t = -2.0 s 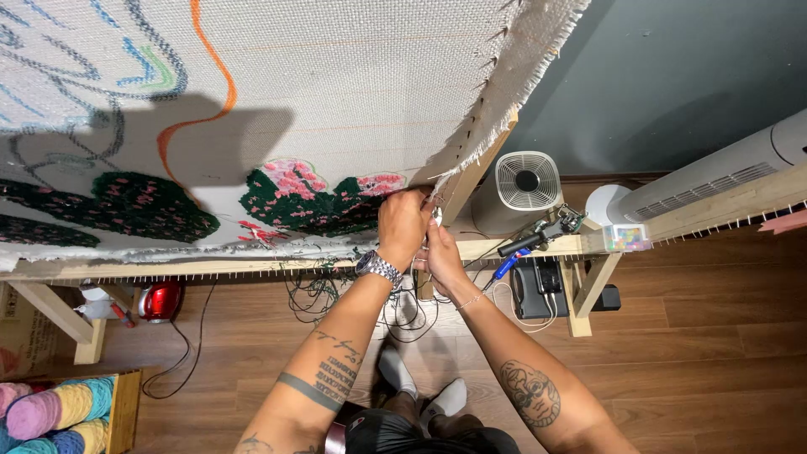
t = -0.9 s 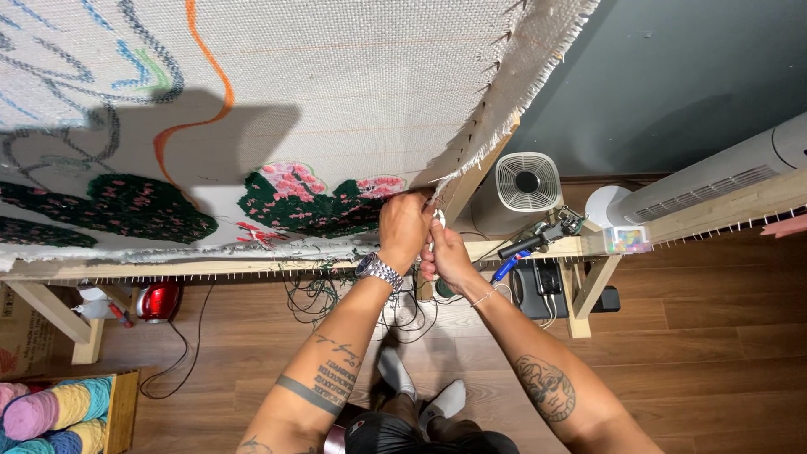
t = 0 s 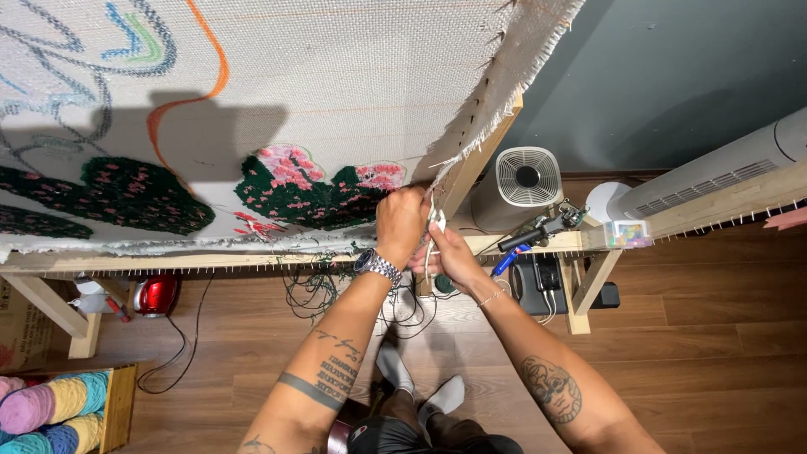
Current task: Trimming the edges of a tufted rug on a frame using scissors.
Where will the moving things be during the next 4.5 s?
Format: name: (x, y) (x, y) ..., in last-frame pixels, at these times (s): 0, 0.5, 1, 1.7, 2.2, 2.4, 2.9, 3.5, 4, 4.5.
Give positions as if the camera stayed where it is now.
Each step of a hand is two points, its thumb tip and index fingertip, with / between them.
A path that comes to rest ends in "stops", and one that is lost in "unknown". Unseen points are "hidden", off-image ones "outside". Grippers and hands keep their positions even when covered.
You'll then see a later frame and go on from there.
right hand: (435, 223)/(426, 240) (430, 219)/(414, 218) (430, 219)/(414, 221) (429, 217)/(412, 223) (432, 214)/(413, 218) (434, 213)/(427, 234) (436, 216)/(435, 235) (437, 220)/(431, 238) (438, 221)/(433, 238) (429, 230)/(414, 237)

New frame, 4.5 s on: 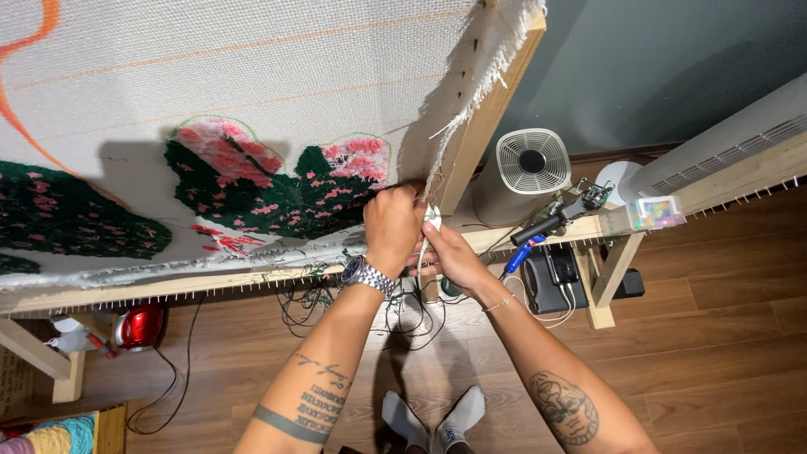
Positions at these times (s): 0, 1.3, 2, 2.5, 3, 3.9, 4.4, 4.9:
right hand: (428, 224)/(412, 234) (428, 215)/(409, 220) (428, 214)/(406, 217) (428, 213)/(409, 217) (431, 208)/(422, 233) stops

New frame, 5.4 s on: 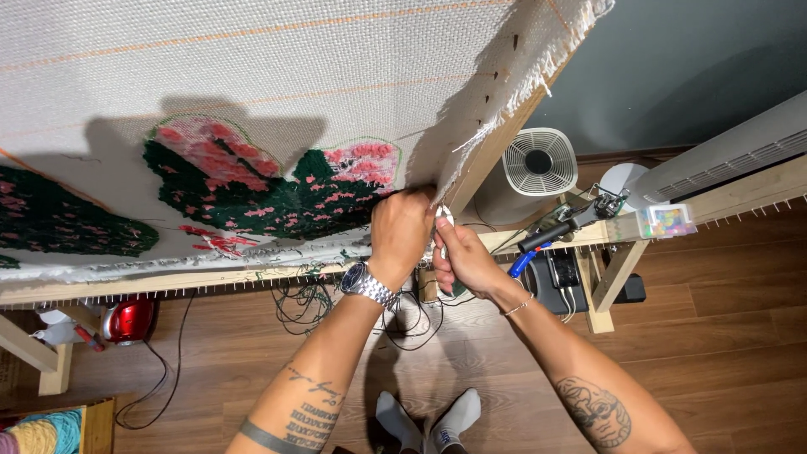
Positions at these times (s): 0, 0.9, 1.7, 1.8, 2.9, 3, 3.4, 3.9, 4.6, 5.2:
silver metal pliers: (443, 221) (445, 227) (437, 225) (438, 224) (441, 224) (443, 223) (445, 246) (515, 238) (553, 251) (562, 238)
left hand: (430, 206)/(424, 214) (429, 209)/(426, 209) (430, 209)/(421, 215) (431, 208)/(421, 215) (432, 208)/(426, 213) (431, 209)/(425, 213) (430, 212)/(428, 201) (450, 215)/(437, 203) (478, 169)/(461, 160) (494, 127)/(443, 99)
right hand: (442, 220)/(439, 246) (442, 226)/(441, 249) (435, 225)/(413, 227) (436, 224)/(416, 230) (440, 221)/(441, 247) (440, 221)/(443, 247) (443, 249)/(432, 258) (499, 247)/(503, 246) (546, 261)/(523, 275) (561, 256)/(525, 262)

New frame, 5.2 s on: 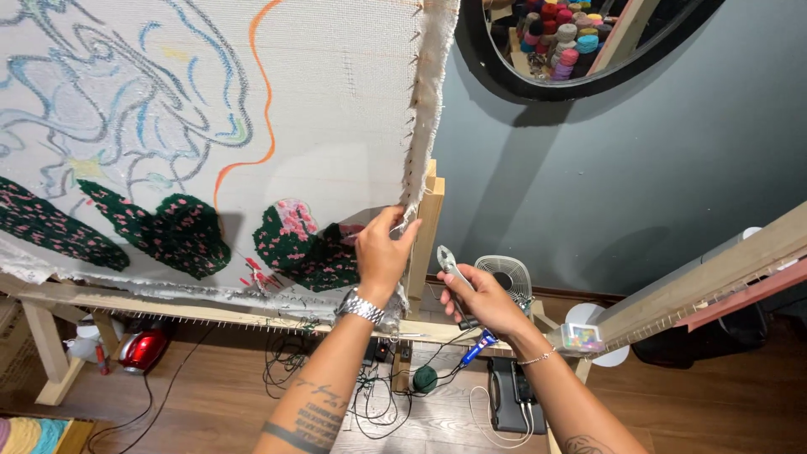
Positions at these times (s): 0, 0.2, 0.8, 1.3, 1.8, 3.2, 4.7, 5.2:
silver metal pliers: (451, 270) (451, 265) (438, 243) (426, 237) (420, 226) (418, 225) (417, 234) (417, 232)
left hand: (417, 220)/(401, 210) (415, 217)/(408, 215) (422, 210)/(412, 201) (411, 208)/(412, 197) (409, 204)/(412, 191) stops
right hand: (448, 276)/(438, 281) (448, 271)/(438, 278) (437, 247)/(425, 253) (426, 238)/(415, 244) (419, 230)/(408, 238) (419, 225)/(404, 230) (418, 235)/(398, 244) (418, 233)/(403, 244)

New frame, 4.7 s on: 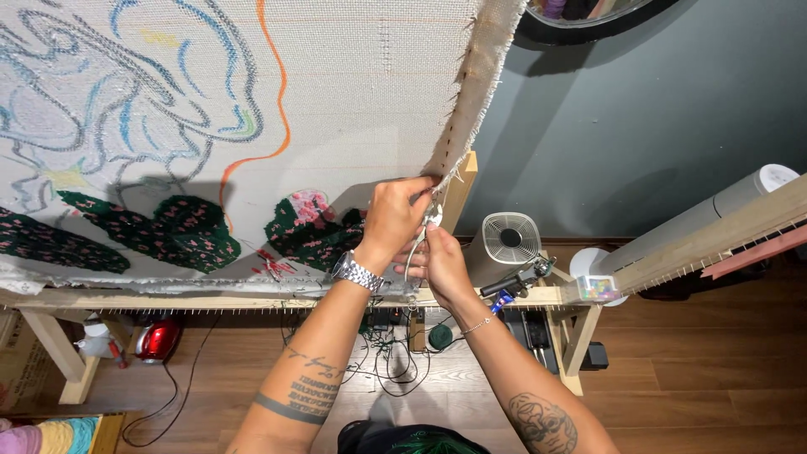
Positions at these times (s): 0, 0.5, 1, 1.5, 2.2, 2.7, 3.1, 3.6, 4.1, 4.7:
silver metal pliers: (431, 223) (431, 221) (435, 219) (444, 222) (432, 224) (429, 225) (431, 224) (440, 226) (430, 241) (452, 235)
right hand: (432, 224)/(410, 234) (432, 222)/(416, 233) (436, 223)/(428, 237) (444, 220)/(442, 241) (435, 226)/(421, 239) (433, 227)/(416, 239) (432, 228)/(422, 243) (442, 227)/(438, 246) (436, 240)/(420, 252) (447, 237)/(437, 243)

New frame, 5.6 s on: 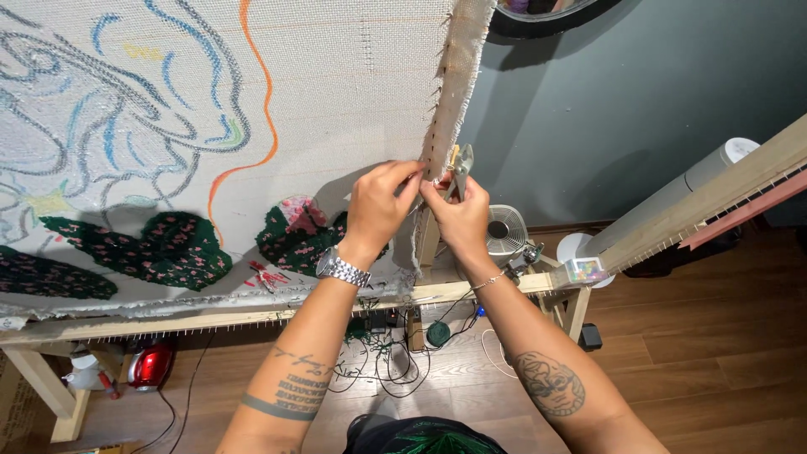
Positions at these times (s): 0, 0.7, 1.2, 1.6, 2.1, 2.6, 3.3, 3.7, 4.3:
silver metal pliers: (459, 173) (452, 181) (450, 185) (451, 188) (445, 189) (456, 181) (461, 179) (465, 178) (464, 185)
left hand: (418, 175)/(420, 164) (423, 186)/(425, 178) (414, 185)/(424, 177) (417, 186)/(418, 182) (418, 189)/(422, 176) (418, 190)/(425, 175) (406, 187)/(407, 183) (420, 182)/(415, 183) (409, 197)/(419, 184)
right hand: (425, 183)/(437, 180) (423, 190)/(431, 188) (421, 190)/(426, 197) (428, 190)/(431, 200) (427, 191)/(427, 205) (433, 192)/(430, 194) stops

